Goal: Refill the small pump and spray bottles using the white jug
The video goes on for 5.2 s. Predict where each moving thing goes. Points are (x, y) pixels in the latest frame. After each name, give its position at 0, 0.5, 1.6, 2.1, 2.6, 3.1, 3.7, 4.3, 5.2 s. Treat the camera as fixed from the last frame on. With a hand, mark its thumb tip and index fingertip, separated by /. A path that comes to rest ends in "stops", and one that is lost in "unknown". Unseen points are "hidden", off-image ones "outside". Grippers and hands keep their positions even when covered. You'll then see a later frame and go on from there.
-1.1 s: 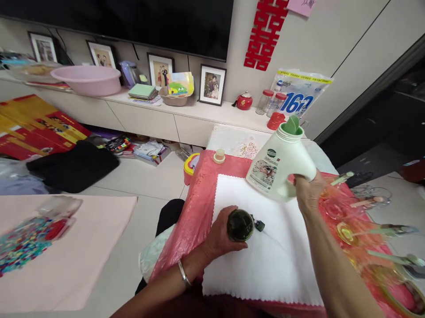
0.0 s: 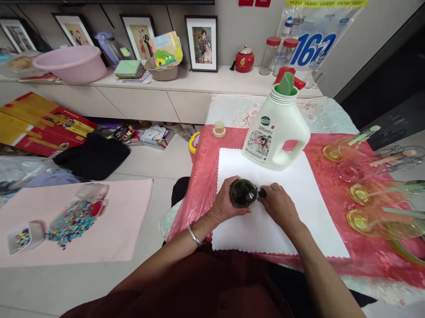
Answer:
black pump head with tube: (262, 193) (310, 174) (250, 185) (249, 185) (247, 187) (244, 186) (244, 185) (251, 185) (251, 189)
right hand: (263, 197)/(261, 191) (299, 181)/(308, 161) (245, 191)/(242, 181) (242, 195)/(243, 180) (242, 196)/(255, 166) (244, 195)/(262, 161) (245, 193)/(258, 164) (241, 193)/(256, 166) (247, 194)/(252, 167)

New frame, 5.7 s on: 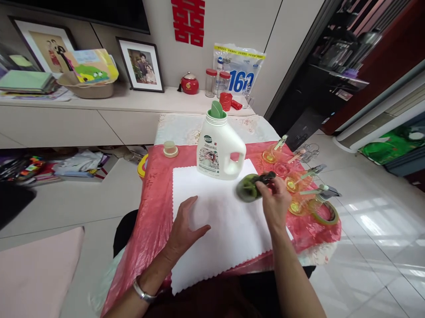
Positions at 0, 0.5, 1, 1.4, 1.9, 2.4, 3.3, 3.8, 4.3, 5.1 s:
dark green bottle: (248, 188) (269, 181) (270, 181) (271, 180) (274, 184) stops
black pump head with tube: (265, 178) (285, 171) (287, 170) (288, 169) (291, 171) stops
left hand: (208, 222)/(195, 198) (203, 218)/(201, 201) (202, 217)/(201, 202) (201, 217)/(202, 203) (201, 217)/(202, 204) (202, 218)/(205, 207) (195, 222)/(183, 189) (186, 224)/(185, 196) unknown
right hand: (259, 181)/(263, 176) (280, 170)/(283, 173) (268, 177)/(288, 168) (266, 179)/(289, 173) (225, 224)/(230, 209) (216, 230)/(215, 219) (227, 236)/(259, 206) (225, 224)/(232, 196) (227, 222)/(232, 194) (238, 162)/(245, 145)

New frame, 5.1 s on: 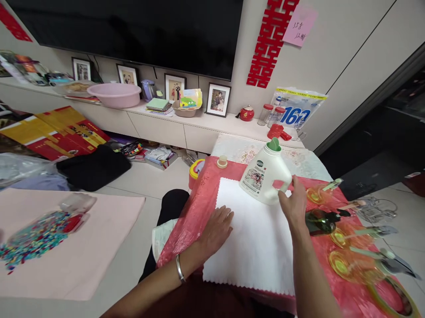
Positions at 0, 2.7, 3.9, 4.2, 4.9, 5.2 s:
white detergent jug with green spout: (266, 173) (266, 173) (270, 194) stops
ribbed yellow spray bottle: (348, 264) hidden (280, 278) (270, 272) (253, 272) (251, 261)
grey trigger spray head: (394, 263) hidden (312, 248) (297, 234) (268, 243) (257, 222)
left hand: (229, 226)/(235, 215) (271, 261)/(280, 252) (266, 206)/(259, 177) (255, 207)/(253, 201) (267, 261)/(264, 244) (270, 255)/(261, 230)

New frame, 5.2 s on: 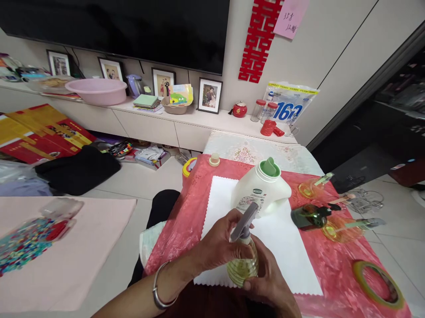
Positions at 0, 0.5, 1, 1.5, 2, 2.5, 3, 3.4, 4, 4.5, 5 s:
ribbed yellow spray bottle: (242, 261) (246, 249) (317, 213) (303, 174) (300, 171) (299, 169) (298, 168) (297, 167) (297, 166) (297, 164) (297, 161)
grey trigger spray head: (244, 223) (230, 213) (213, 203) (216, 211) stops
left hand: (258, 259)/(251, 231) (240, 235)/(236, 214) (216, 212)/(218, 203) (217, 223)/(222, 214) stops
right hand: (248, 287)/(239, 231) (239, 263)/(247, 225) (302, 222)/(324, 194) (306, 182)/(311, 157) (310, 178)/(305, 154) (315, 176)/(301, 153) (313, 175)/(299, 152) (315, 172)/(298, 152) (312, 168)/(296, 151) (312, 167)/(294, 151) (313, 164)/(293, 150)

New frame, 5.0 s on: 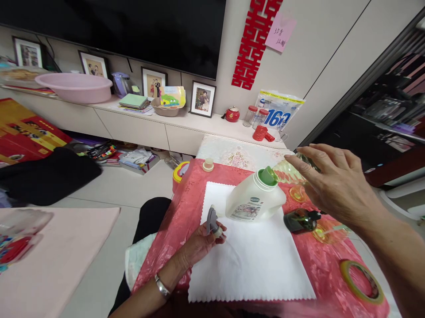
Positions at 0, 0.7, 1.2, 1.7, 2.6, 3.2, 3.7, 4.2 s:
ribbed yellow spray bottle: (294, 170) (295, 167) (297, 164) (313, 178) (259, 259) (243, 259) stops
grey trigger spray head: (212, 223) (212, 222) (213, 222) (211, 220) (203, 208) (219, 222) stops
left hand: (215, 236)/(219, 226) (215, 236)/(219, 226) (215, 236)/(219, 226) (215, 232)/(219, 222) (210, 216)/(208, 210) (227, 238)/(226, 225) (226, 239)/(228, 227) (225, 241)/(229, 228)
right hand: (308, 173)/(290, 159) (311, 170)/(289, 158) (312, 169)/(291, 158) (315, 186)/(318, 164) (257, 267)/(262, 239) (237, 271)/(248, 239) (239, 271)/(250, 243) (240, 272)/(250, 243)

